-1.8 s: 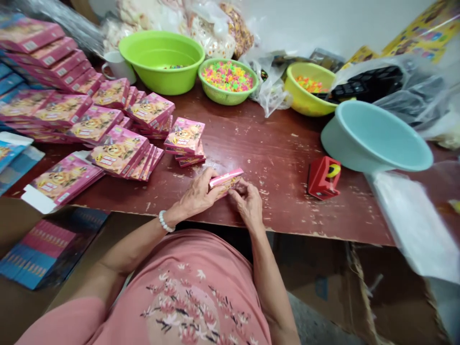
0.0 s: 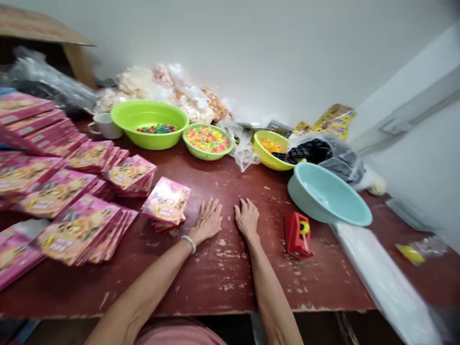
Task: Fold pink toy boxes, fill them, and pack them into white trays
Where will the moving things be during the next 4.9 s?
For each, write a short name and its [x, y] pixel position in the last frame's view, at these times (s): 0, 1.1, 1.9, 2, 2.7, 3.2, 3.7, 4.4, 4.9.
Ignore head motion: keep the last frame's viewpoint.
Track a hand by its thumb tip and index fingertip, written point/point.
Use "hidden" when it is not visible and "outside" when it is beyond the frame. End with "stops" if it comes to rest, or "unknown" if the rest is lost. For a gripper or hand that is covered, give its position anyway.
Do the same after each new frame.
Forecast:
white cardboard tray with blue edge: hidden [252, 124] [237, 135] [237, 135] [245, 115] [258, 167] [234, 233] [237, 237] [234, 239]
flat white cardboard blank: hidden [258, 127] [238, 141] [237, 141] [232, 142] stops
left hand: [219, 219]/[220, 206] [245, 195]/[239, 186] [244, 197]/[240, 190] [244, 197]/[239, 190] [244, 197]/[240, 187] [219, 182]/[217, 172] [184, 246]/[205, 244] [206, 266]/[207, 269] [198, 259]/[197, 259]
right hand: [236, 205]/[239, 199] [249, 130]/[249, 129] [218, 157]/[218, 154] [221, 156]/[220, 152] [247, 120]/[247, 120] [273, 209]/[268, 201] [250, 279]/[243, 276] [250, 284]/[243, 280] [278, 293]/[270, 278]

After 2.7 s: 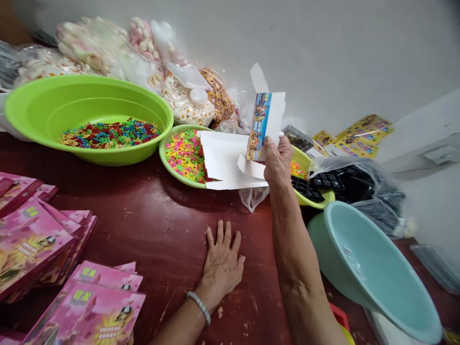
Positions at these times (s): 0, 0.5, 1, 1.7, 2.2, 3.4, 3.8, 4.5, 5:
white cardboard tray with blue edge: [264, 125] [286, 251] outside outside outside outside outside outside outside
left hand: [245, 256]/[239, 232] [208, 231]/[207, 211] outside outside outside outside outside outside outside
right hand: [268, 135]/[266, 132] outside outside outside outside outside outside outside outside

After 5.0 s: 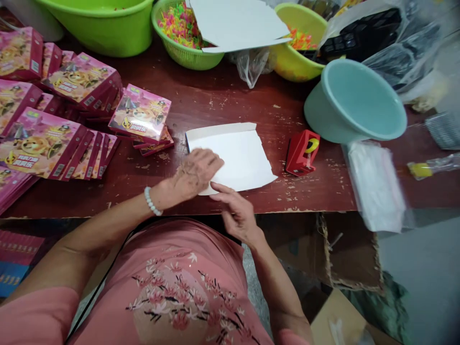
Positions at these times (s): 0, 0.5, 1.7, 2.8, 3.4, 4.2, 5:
white cardboard tray with blue edge: [230, 157] [230, 170] [233, 171] [228, 167] [221, 162] [224, 170] [226, 167]
left hand: [210, 167]/[217, 167] [198, 174]/[208, 177] [198, 189]/[213, 191] [193, 186]/[193, 190] [194, 185]/[194, 188] [201, 190]/[201, 186] [206, 195]/[210, 195]
right hand: [227, 205]/[212, 195] [269, 190]/[255, 175] [226, 213]/[227, 195] [262, 200]/[259, 203] [250, 194]/[247, 193] [241, 197]/[240, 195] [227, 202]/[225, 202]

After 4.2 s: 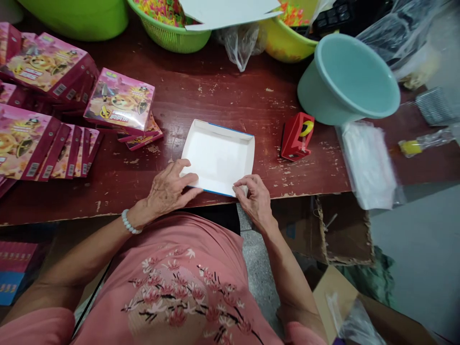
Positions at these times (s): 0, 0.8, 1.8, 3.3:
left hand: [195, 181]/[196, 177] [202, 186]/[205, 185] [195, 186]/[204, 182] [188, 129]/[194, 120]
right hand: [237, 186]/[236, 184] [224, 192]/[222, 192] [233, 184]/[227, 182] [219, 122]/[225, 122]

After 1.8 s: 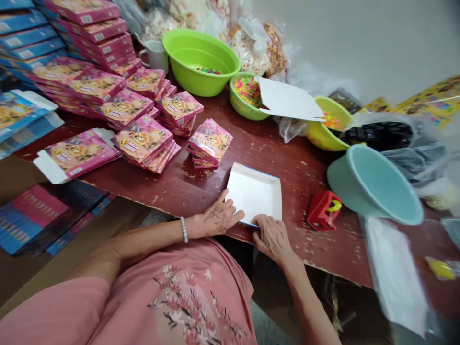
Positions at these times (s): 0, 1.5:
left hand: [229, 217]/[236, 216] [242, 171]/[246, 167]
right hand: [258, 228]/[253, 225] [259, 172]/[264, 175]

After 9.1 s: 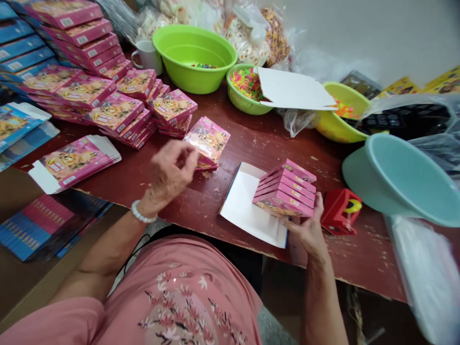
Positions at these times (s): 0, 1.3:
left hand: [197, 153]/[196, 154] [196, 185]/[183, 129]

